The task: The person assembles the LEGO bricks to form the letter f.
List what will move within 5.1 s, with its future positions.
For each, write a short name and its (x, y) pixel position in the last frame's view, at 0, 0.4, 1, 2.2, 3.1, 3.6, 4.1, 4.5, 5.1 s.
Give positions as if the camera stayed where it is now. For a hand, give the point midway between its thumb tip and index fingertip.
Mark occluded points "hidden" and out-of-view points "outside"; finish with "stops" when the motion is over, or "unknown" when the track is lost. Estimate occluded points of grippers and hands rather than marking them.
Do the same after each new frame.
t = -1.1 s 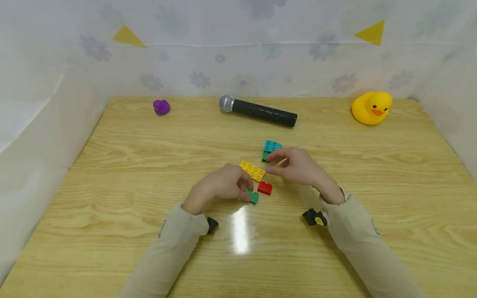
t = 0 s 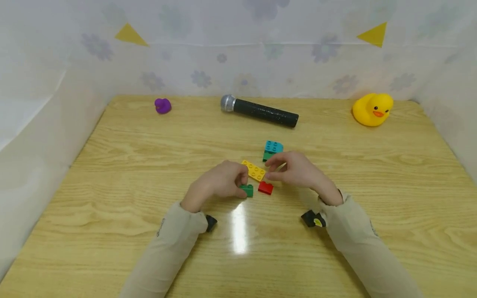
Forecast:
red LEGO brick: (265, 188) (265, 188) (265, 188) (268, 188) (269, 177) (265, 169) (263, 170) (256, 179) (253, 182)
right hand: (268, 171) (268, 174) (269, 184) (270, 190) (270, 179) (267, 168) (265, 174) (259, 182) (257, 185)

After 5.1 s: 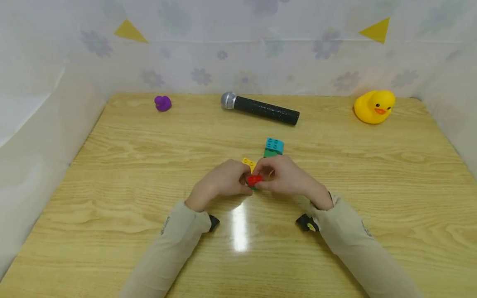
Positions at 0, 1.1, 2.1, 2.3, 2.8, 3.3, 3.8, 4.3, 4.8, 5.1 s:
small green LEGO brick: (253, 186) hidden hidden hidden (250, 194) stops
long yellow LEGO brick: (250, 165) (250, 165) (250, 165) (250, 165) (250, 165) (250, 165) (254, 168) (262, 175) (265, 173) (264, 166)
right hand: (258, 183) (258, 185) (259, 192) (258, 192) (259, 193) (262, 174) (259, 177) (269, 180) (269, 176) (268, 169)

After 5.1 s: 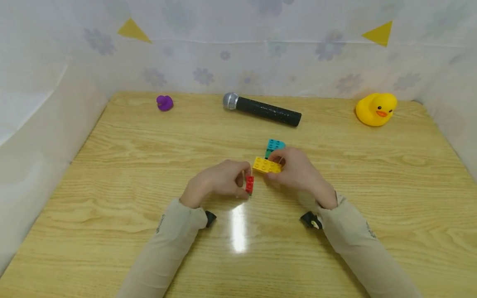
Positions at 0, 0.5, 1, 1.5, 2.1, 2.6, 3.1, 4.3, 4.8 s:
long yellow LEGO brick: (267, 166) (259, 169) (256, 172) stops
left hand: (250, 188) (253, 185) (250, 176) (249, 179) (248, 180) (249, 181) (247, 181) (254, 178) (256, 179)
right hand: (270, 170) (261, 172) (258, 176) stops

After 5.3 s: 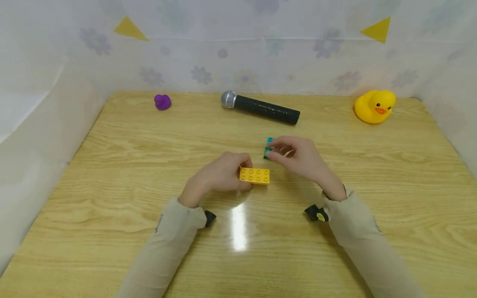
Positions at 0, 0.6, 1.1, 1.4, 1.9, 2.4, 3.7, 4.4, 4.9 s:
small green LEGO brick: (268, 152) (268, 152) (268, 152) (268, 152) (270, 155) (272, 166) (268, 171) (268, 159) (261, 169)
right hand: (270, 153) (279, 147) (277, 150) (275, 156) (276, 157) (275, 165) (271, 173) (272, 162) (262, 172)

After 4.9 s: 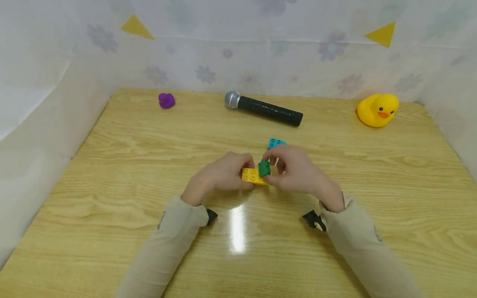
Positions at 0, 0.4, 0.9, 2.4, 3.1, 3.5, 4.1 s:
small green LEGO brick: (264, 169) (259, 168) (256, 170) stops
right hand: (265, 172) (258, 171) (254, 173) stops

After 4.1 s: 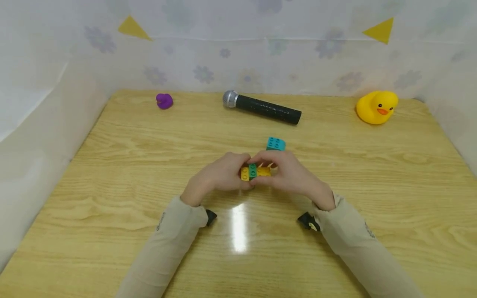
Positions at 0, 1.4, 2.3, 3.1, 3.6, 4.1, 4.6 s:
turquoise LEGO brick: (276, 145) (276, 145) (274, 146) (272, 156) (273, 162) (274, 164) (273, 150)
right hand: (253, 174) (278, 144) (275, 152) (273, 160) (276, 167) (276, 166) (276, 149)

